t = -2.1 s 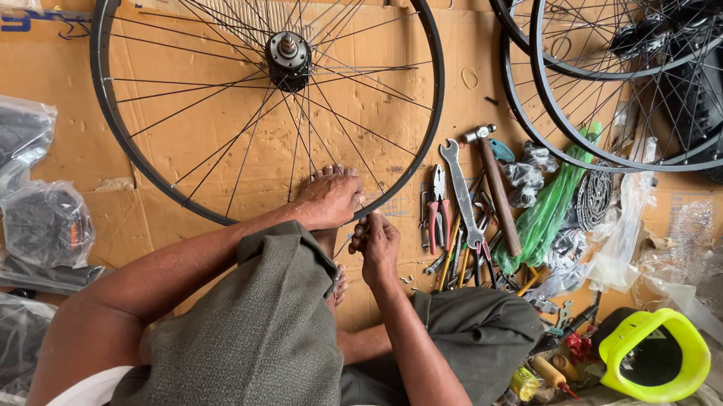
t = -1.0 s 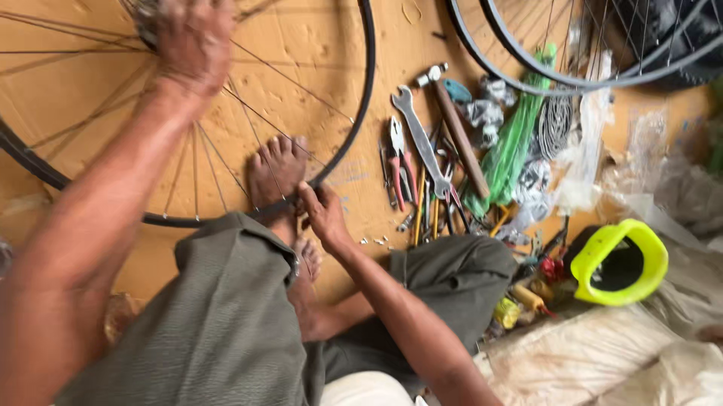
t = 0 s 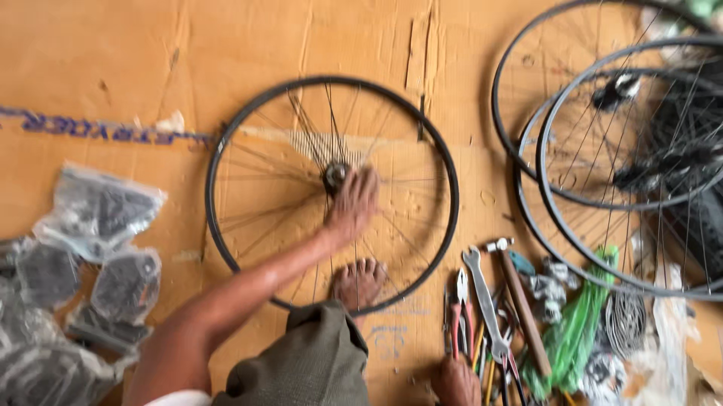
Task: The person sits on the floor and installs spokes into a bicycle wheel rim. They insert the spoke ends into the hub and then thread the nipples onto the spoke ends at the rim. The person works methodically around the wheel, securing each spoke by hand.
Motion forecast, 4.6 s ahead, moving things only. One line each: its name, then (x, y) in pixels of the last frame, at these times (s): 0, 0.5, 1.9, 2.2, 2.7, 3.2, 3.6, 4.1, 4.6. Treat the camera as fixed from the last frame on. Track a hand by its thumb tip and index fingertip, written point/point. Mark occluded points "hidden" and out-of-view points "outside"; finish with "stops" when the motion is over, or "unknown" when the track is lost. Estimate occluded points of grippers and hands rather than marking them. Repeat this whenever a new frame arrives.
left hand: (375, 204)/(374, 177) (376, 259)/(346, 222) (381, 282)/(378, 267) (385, 281)/(371, 255) (379, 293)/(371, 270) (377, 296)/(369, 269) stops
right hand: (441, 366)/(444, 367) (379, 331)/(379, 327) (385, 311)/(388, 308) (379, 311)/(388, 311) (378, 309)/(393, 303) (379, 310)/(393, 304) (378, 312)/(390, 309) (378, 312)/(389, 308) (407, 350)/(409, 350)

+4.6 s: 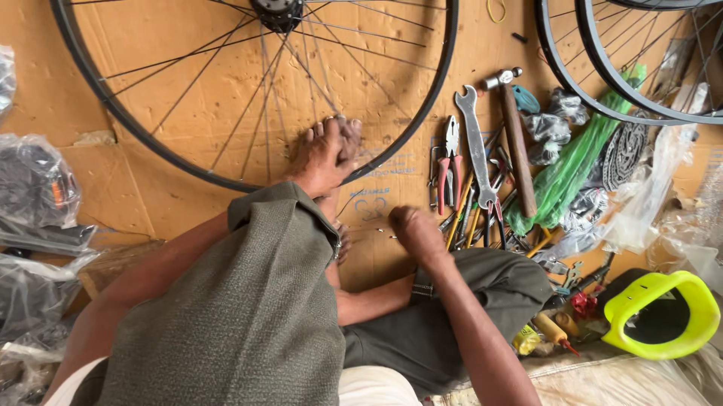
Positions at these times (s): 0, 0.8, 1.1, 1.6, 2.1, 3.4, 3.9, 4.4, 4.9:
black spoked bicycle wheel with silver hub: (275, 9) outside (262, 0) outside outside outside outside (272, 1) (250, 13)
left hand: (351, 163)/(335, 126) (364, 155)/(364, 135) (366, 155)/(365, 133) (365, 154)/(363, 134) (362, 157)/(354, 145) (368, 154)/(362, 144) (333, 98)/(342, 65) (314, 17)/(327, 4) (359, 69)/(367, 43)
right hand: (388, 216)/(391, 216) (376, 185)/(375, 179) (368, 176)/(374, 175) (369, 175)/(378, 173) (373, 171)/(382, 169) (379, 176)/(382, 174) (376, 154)/(364, 163) (355, 176)/(355, 183) (428, 231)/(433, 233)

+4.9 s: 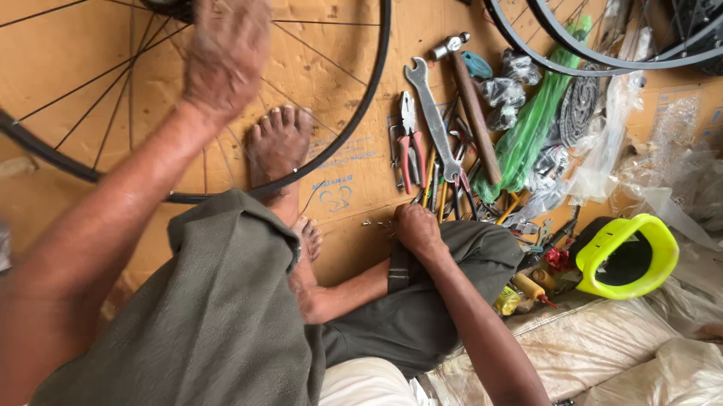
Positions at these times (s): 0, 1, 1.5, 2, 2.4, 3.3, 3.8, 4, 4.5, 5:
black spoked bicycle wheel with silver hub: (175, 5) outside outside outside outside outside outside (189, 1) outside outside
left hand: (305, 58)/(309, 30) (275, 77)/(276, 75) (320, 158)/(310, 147) (319, 158)/(315, 151) (321, 156)/(312, 150) (321, 162)/(316, 158) (322, 161)/(313, 156) (322, 161)/(312, 157) (290, 148)/(294, 122) (319, 159)/(313, 156)
right hand: (400, 217)/(404, 219) (350, 204)/(356, 203) (346, 197)/(347, 191) (328, 176)/(339, 172) (329, 176)/(339, 166) (326, 178)/(337, 173) (327, 178)/(336, 173) (327, 180)/(336, 174) (366, 199)/(369, 198) (339, 180)/(339, 176)

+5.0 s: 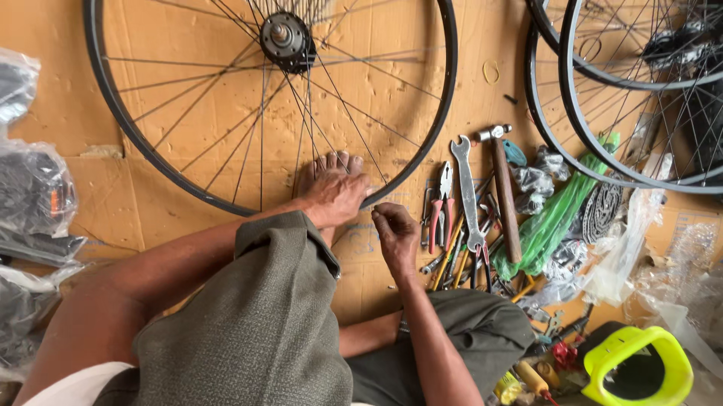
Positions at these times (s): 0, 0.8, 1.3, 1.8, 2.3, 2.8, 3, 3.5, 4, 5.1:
black spoked bicycle wheel with silver hub: (285, 43) (284, 40) (286, 43) (286, 43) (285, 41) (283, 37) (285, 39) (298, 52) (276, 83) (285, 38)
left hand: (361, 193)/(357, 189) (363, 194)/(355, 189) (362, 192)/(357, 187) (366, 194)/(356, 190) (369, 193)/(357, 191) (367, 191)/(356, 190) (368, 194)/(358, 190) (323, 61)/(340, 29) (326, 103)/(323, 92) (363, 189)/(352, 183)
right hand: (375, 215)/(376, 211) (371, 207)/(381, 206) (368, 206)/(379, 205) (369, 209)/(378, 207) (371, 208)/(380, 204) (371, 209)/(382, 203) (368, 209)/(381, 199) (323, 230)/(336, 219) (411, 267)/(413, 270) (366, 211)/(368, 210)

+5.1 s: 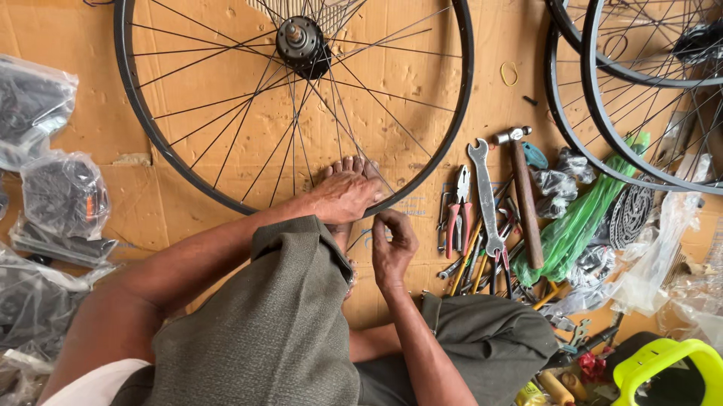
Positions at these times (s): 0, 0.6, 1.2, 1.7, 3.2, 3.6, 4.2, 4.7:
left hand: (376, 196)/(365, 189) (383, 198)/(377, 191) (384, 198)/(373, 193) (377, 198)/(366, 194) (385, 189)/(377, 185) (393, 190)/(384, 185) (391, 188)/(382, 185) (394, 188)/(378, 189)
right hand: (378, 218)/(381, 216) (384, 216)/(396, 212) (384, 212)/(397, 208) (394, 217)/(401, 211) (402, 210)/(403, 205) (405, 205)/(410, 202) (394, 206)/(403, 202) (395, 204)/(403, 202)

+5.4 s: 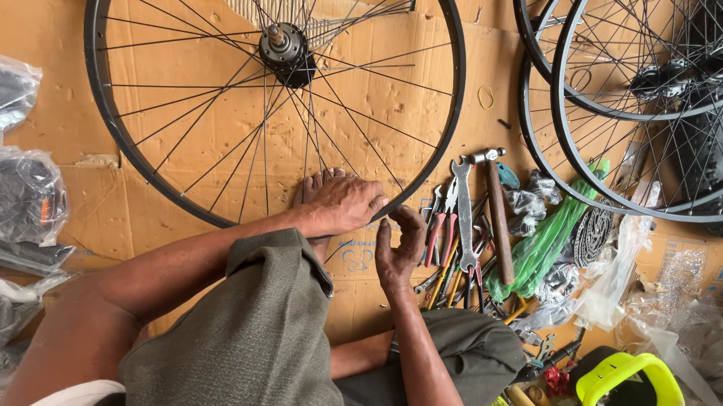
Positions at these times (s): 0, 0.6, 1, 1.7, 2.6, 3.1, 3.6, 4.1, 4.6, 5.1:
black spoked bicycle wheel with silver hub: (285, 55) (288, 56) (290, 85) (286, 71) (288, 49) (303, 47) (294, 47) (298, 54) (300, 62) (296, 53)
large silver open-ended wrench: (464, 214) (464, 214) (464, 214) (464, 214) (477, 199) (563, 253) (467, 198) (454, 215) (470, 208) (470, 208)
small silver spoke nipple: hidden hidden hidden hidden hidden hidden hidden (388, 260) (388, 260) (389, 231)
left hand: (383, 201)/(372, 199) (349, 148)/(340, 139) (331, 103)/(339, 85) (349, 215)/(357, 182) (360, 206)/(357, 200) (388, 203)/(381, 203) (384, 203)/(379, 194) (388, 195)/(376, 192) (379, 198)/(373, 193) (370, 202)/(366, 198)
right hand: (386, 222)/(403, 209) (405, 182)/(409, 172) (377, 232)/(382, 220) (388, 298)/(389, 295) (463, 228)/(478, 217) (517, 264)/(506, 241) (458, 226)/(461, 226) (438, 222)/(446, 206) (425, 246)/(423, 242) (386, 234)/(388, 231)

